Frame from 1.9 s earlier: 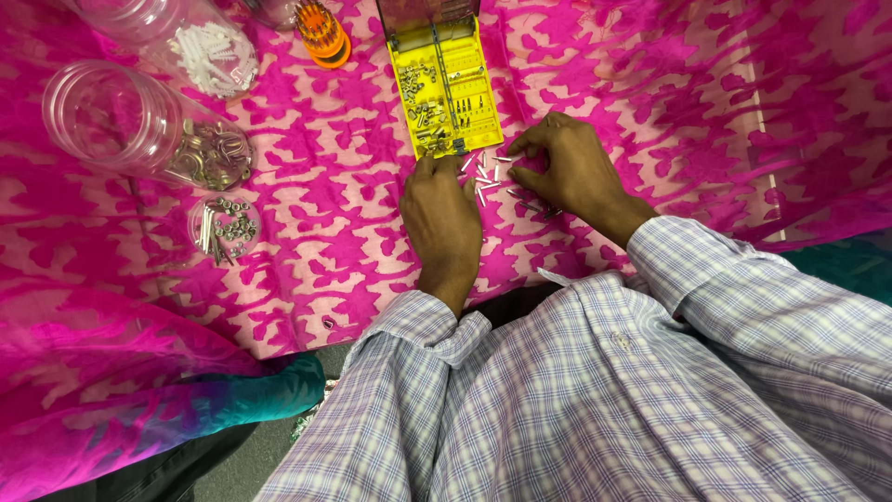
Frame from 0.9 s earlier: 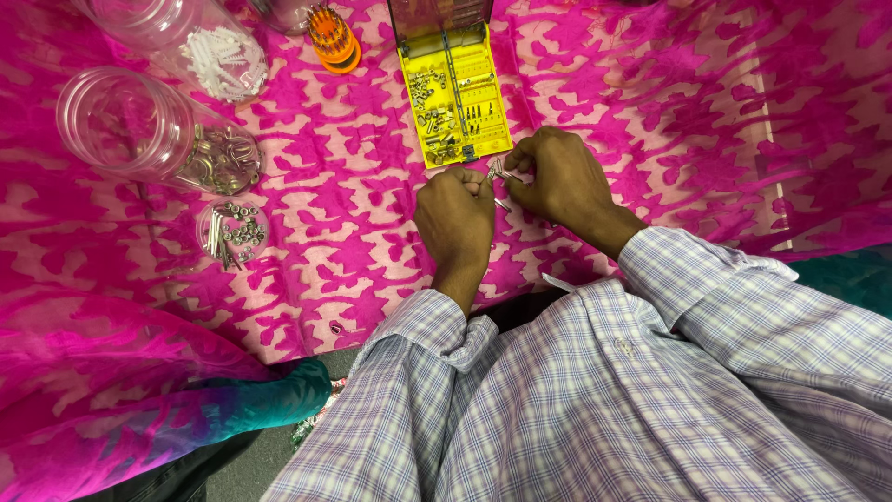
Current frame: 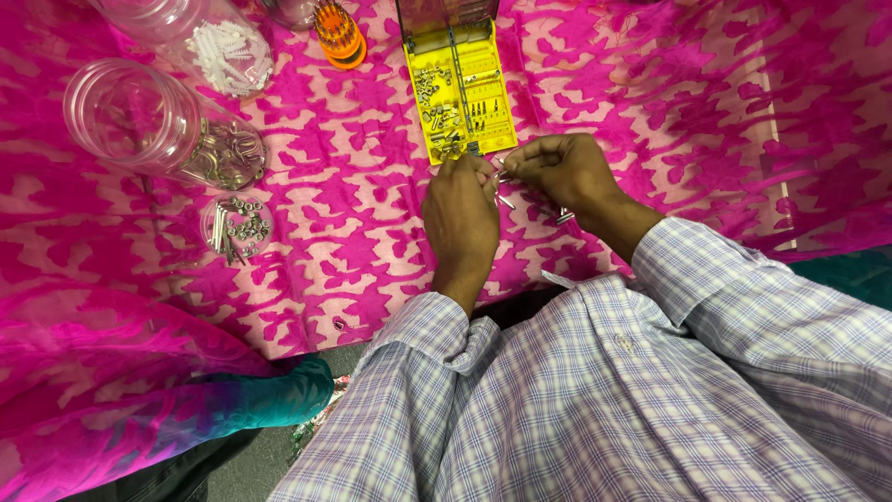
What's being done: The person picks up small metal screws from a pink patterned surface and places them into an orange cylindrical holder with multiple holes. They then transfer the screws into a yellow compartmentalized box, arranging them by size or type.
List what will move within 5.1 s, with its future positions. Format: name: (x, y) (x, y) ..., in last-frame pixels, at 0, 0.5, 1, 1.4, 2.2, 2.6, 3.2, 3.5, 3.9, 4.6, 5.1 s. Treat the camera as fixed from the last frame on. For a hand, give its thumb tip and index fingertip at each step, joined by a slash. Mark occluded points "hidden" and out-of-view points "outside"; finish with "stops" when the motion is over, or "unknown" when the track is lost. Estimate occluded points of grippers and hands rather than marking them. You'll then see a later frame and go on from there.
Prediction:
small metal screwdriver bit: (502, 170) (513, 174) (505, 109) (498, 108) (502, 100) (516, 95) (497, 115) (494, 107) (479, 66) (490, 121) (490, 128)
left hand: (492, 181)/(484, 172) (486, 186)/(481, 180) (483, 194)/(475, 176) (494, 189)/(475, 179) (494, 191)/(473, 179) (495, 192)/(474, 178) (497, 188)/(474, 178) (495, 190)/(475, 178) (493, 190)/(475, 180) (481, 195)/(472, 178) (481, 197)/(472, 178)
right hand: (514, 167)/(510, 163) (521, 168)/(527, 147) (517, 95)/(532, 66) (510, 101)/(523, 79) (513, 93)/(527, 65) (526, 77)/(544, 50) (508, 101)/(523, 82) (503, 94)/(519, 78) (492, 47)/(513, 38) (500, 106)/(523, 98) (498, 127)/(514, 107)

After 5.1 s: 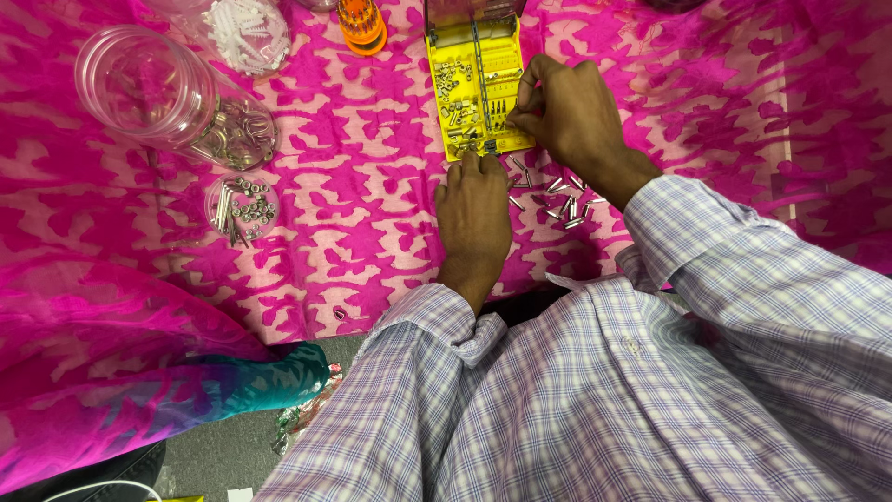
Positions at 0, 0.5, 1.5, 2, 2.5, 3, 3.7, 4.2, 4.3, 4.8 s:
small metal screwdriver bit: hidden (517, 176) (515, 152) (516, 117) stops
small metal screwdriver bit: hidden hidden hidden hidden hidden hidden hidden (506, 206) (505, 208) (524, 183)
left hand: (493, 191)/(486, 171) (507, 197)/(491, 168) (504, 162)/(492, 158) (501, 179)/(490, 173) (498, 182)/(491, 173) (497, 185)/(488, 169) (494, 185)/(490, 171) (487, 194)/(489, 170) stops
right hand: (515, 122)/(534, 101) (531, 171)/(530, 157) (529, 144)/(529, 143) (522, 115)/(527, 105) (519, 111)/(520, 96) (520, 111)/(517, 99) (546, 141)/(547, 134) (512, 221)/(519, 194) (509, 215)/(517, 195) (526, 185)/(524, 185)

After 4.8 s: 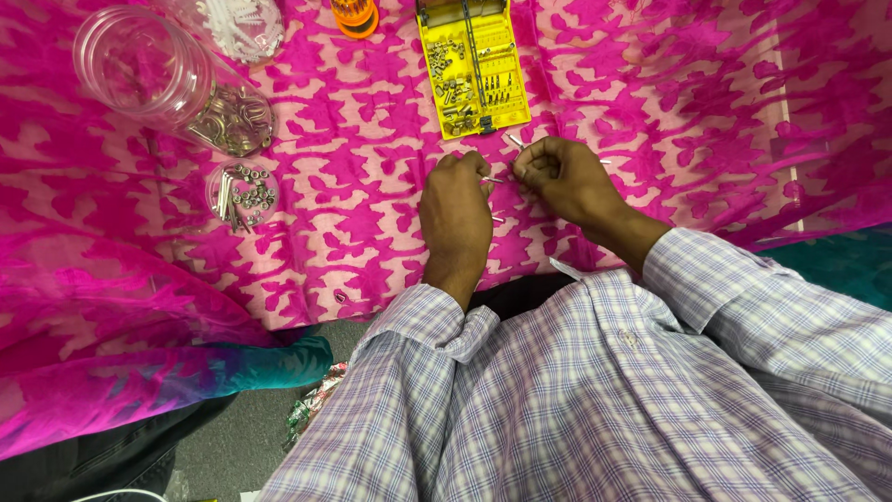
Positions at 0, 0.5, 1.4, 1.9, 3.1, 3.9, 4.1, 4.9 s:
small metal screwdriver bit: (517, 169) (517, 154) (506, 172) (505, 148) (511, 103) (504, 102) (504, 102) (512, 115)
left hand: (482, 189)/(478, 175) (495, 154)/(490, 152) (504, 174)/(494, 169) (502, 177)/(491, 178) (500, 178)/(489, 178) (501, 179)/(490, 179) (501, 181)/(490, 179) (491, 134)/(476, 124)
right hand: (519, 171)/(517, 171) (528, 161)/(516, 160) (514, 185)/(514, 166) (516, 140)/(511, 142) (519, 118)/(515, 97) (521, 116)/(508, 98) (525, 113)/(512, 102) (528, 118)/(525, 111)

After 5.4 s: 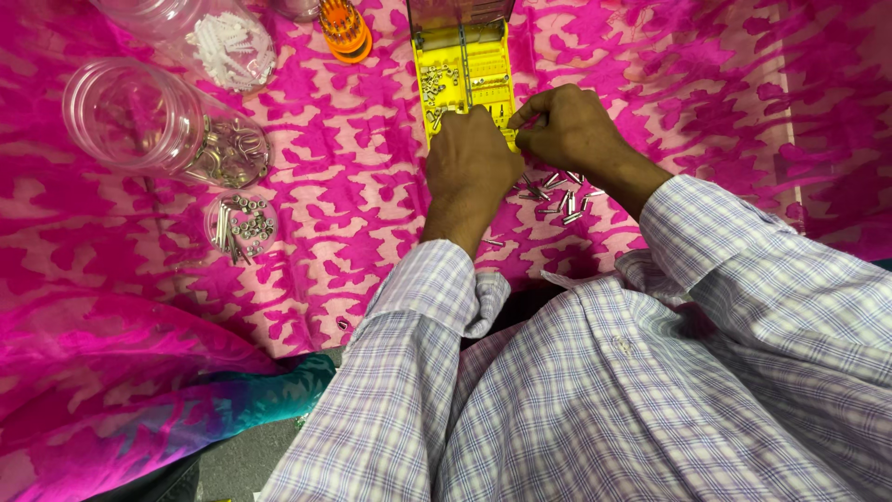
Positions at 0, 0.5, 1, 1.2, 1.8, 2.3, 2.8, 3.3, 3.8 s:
left hand: (509, 160)/(483, 132) (511, 118)/(495, 132) (503, 134)/(497, 148) (512, 146)/(492, 131) (507, 130)/(503, 123) (481, 150)/(480, 125) (474, 150)/(474, 124) (475, 165)/(470, 145) (475, 175)/(476, 162)
right hand: (526, 138)/(521, 128) (524, 137)/(518, 133) (511, 113)/(514, 117) (505, 118)/(510, 122) (506, 118)/(508, 115) (521, 117)/(522, 119) (515, 127)/(514, 114) (525, 130)/(518, 116) (525, 185)/(528, 178)

